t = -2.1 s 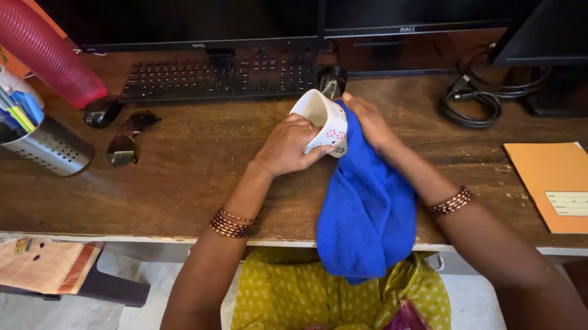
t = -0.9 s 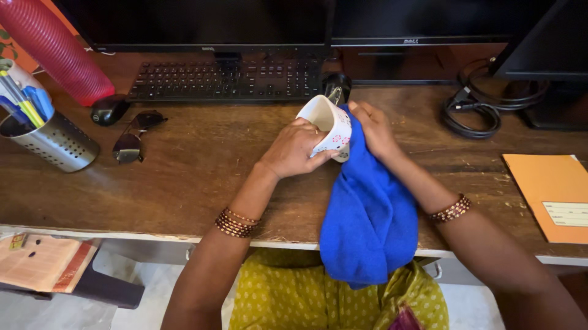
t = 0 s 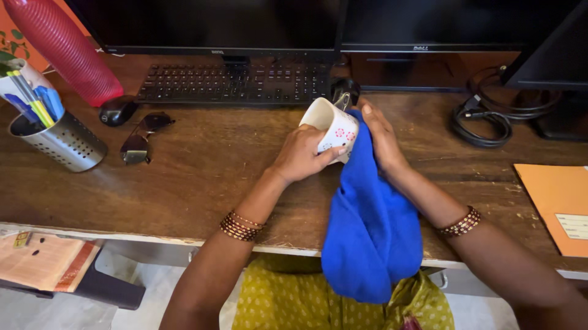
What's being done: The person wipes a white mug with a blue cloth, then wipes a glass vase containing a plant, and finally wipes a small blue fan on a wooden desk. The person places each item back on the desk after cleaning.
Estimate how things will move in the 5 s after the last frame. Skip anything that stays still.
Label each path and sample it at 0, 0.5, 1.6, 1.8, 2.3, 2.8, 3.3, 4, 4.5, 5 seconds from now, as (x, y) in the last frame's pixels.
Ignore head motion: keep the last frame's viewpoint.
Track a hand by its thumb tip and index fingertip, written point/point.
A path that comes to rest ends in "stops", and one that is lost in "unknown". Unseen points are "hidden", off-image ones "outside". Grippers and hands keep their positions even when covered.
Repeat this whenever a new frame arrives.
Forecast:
white floral mug: (334, 129) (321, 123) (318, 126) (323, 126) (319, 129) (334, 131) (328, 128) (333, 126) (345, 129) (352, 139)
blue cloth: (370, 223) (364, 224) (361, 224) (361, 222) (360, 222) (363, 221) (362, 220) (364, 215) (367, 218) (378, 211)
left hand: (342, 150)/(336, 140) (329, 128)/(329, 120) (297, 104)/(313, 122) (300, 106)/(314, 123) (312, 115)/(317, 132) (322, 121)/(324, 136) (344, 138)/(336, 136) (352, 145)/(343, 136) (354, 157)/(352, 134) (349, 164)/(354, 141)
right hand: (368, 108)/(359, 101) (346, 124)/(344, 108) (356, 134)/(335, 112) (357, 129)/(340, 107) (342, 138)/(323, 117) (366, 121)/(352, 110) (349, 128)/(345, 102) (358, 119)/(352, 105) (366, 114)/(361, 117) (392, 102)/(400, 105)

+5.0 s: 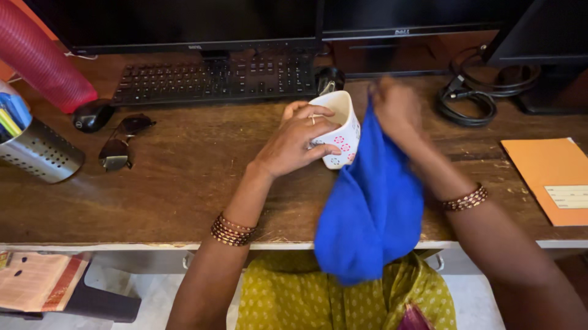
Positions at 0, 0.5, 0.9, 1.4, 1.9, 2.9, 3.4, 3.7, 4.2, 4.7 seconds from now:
white floral mug: (338, 130) (341, 132) (342, 131) (342, 136) (335, 118) (323, 115) (319, 110) (334, 113) (326, 113) (319, 112)
blue cloth: (369, 202) (371, 205) (371, 207) (373, 214) (373, 206) (375, 222) (376, 209) (375, 210) (368, 208) (376, 199)
left hand: (337, 156)/(340, 132) (337, 154)/(341, 112) (345, 156)/(323, 86) (335, 159)/(322, 91) (336, 137)/(313, 82) (330, 134)/(288, 83) (333, 136)/(283, 85) (339, 149)/(309, 91) (327, 147)/(291, 88) (324, 145)/(284, 85)
right hand: (375, 91)/(384, 94) (363, 85)/(348, 93) (373, 79)/(346, 97) (353, 96)/(344, 114) (365, 82)/(350, 88) (354, 139)/(343, 128) (340, 131)/(352, 88) (357, 124)/(345, 97) (354, 131)/(338, 108) (359, 112)/(358, 77)

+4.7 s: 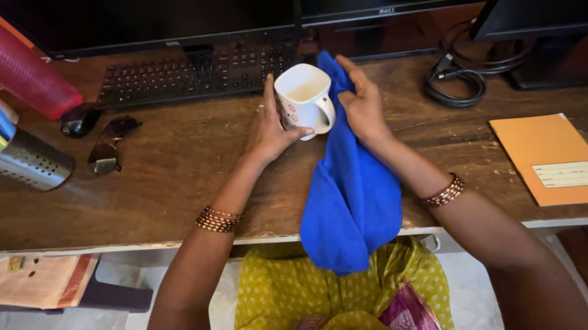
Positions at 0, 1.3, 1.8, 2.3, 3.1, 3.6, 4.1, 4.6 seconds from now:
white floral mug: (304, 101) (280, 84) (311, 75) outside outside outside stops
blue cloth: (350, 188) (349, 161) stops
left hand: (310, 134)/(265, 76) (294, 116)/(257, 81) (319, 117)/(278, 72) (525, 156)/(498, 58) (510, 180)/(525, 162) (508, 176)/(528, 156) (508, 177)/(531, 145) (511, 177)/(532, 143)
right hand: (343, 99)/(340, 62) (333, 85)/(340, 59) (342, 103)/(351, 65) outside/(575, 134) outside outside outside outside

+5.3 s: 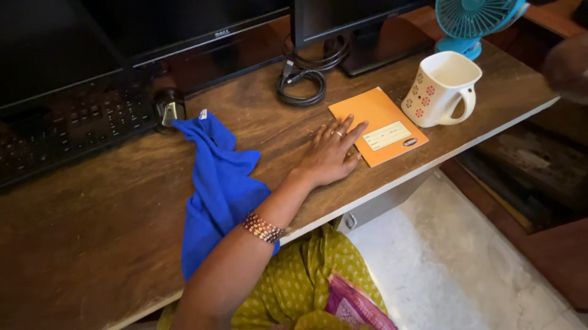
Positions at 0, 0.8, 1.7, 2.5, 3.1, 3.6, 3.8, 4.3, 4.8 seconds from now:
blue cloth: (221, 188) (231, 231) (240, 248) (245, 251) (418, 166) (354, 158) (348, 155) (358, 158) (366, 161)
glass vase with plant: (568, 66) (366, 123) (239, 136) (231, 134) stops
left hand: (358, 157)/(363, 122) (242, 182)/(239, 154) (253, 218)/(264, 211) (249, 207)/(259, 194) (320, 313)/(328, 275) unknown
right hand: (551, 69)/(567, 63) (394, 125)/(407, 119) (251, 139)/(263, 129) (307, 198)/(306, 188) (381, 142)/(381, 116) (292, 88)/(299, 65) (279, 106)/(286, 75) (284, 120)/(287, 72) (289, 116)/(285, 88)

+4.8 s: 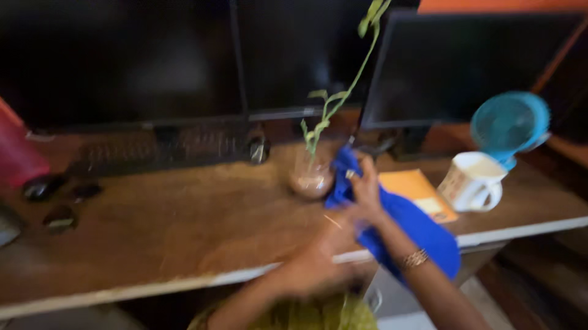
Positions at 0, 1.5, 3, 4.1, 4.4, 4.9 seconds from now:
left hand: (359, 266)/(359, 222) (317, 179)/(294, 143) (309, 174)/(296, 149) (312, 172)/(298, 146) (311, 171)/(298, 145) (314, 177)/(290, 144)
right hand: (348, 174)/(350, 154) (343, 187)/(342, 168) (327, 202)/(316, 187) (321, 205)/(312, 190) (332, 190)/(329, 177) (334, 177)/(330, 165)

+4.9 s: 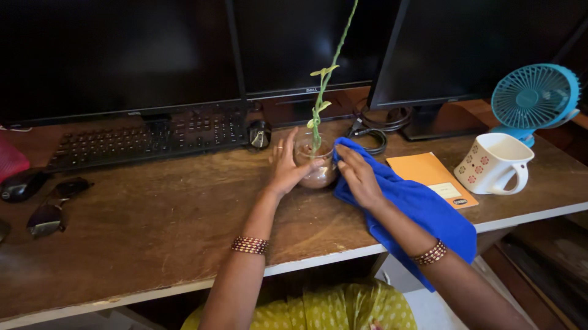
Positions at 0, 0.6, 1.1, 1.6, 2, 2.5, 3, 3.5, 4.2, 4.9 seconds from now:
blue cloth: (418, 209) (414, 211) (414, 210) (415, 208) (407, 211) (408, 211) (401, 209) (406, 212) (393, 216) (401, 213)
glass vase with plant: (315, 162) (310, 166) (315, 162) (315, 163) (307, 154) (305, 158) (303, 154) (306, 157) (300, 152) (300, 156)
left hand: (321, 165)/(294, 131) (308, 153)/(300, 134) (321, 166)/(295, 134) (321, 166)/(293, 134) (318, 159)/(285, 132) (311, 164)/(284, 133) (312, 161)/(286, 133) (317, 160)/(280, 135) (284, 146)/(281, 134) (284, 150)/(279, 139)
right hand: (343, 165)/(339, 151) (331, 179)/(331, 169) (338, 151)/(331, 146) (337, 144)/(327, 143) (329, 157)/(327, 146) (329, 149)/(322, 143) (326, 154)/(325, 150) (322, 163)/(328, 143) (304, 196)/(290, 180) (314, 185)/(309, 168)

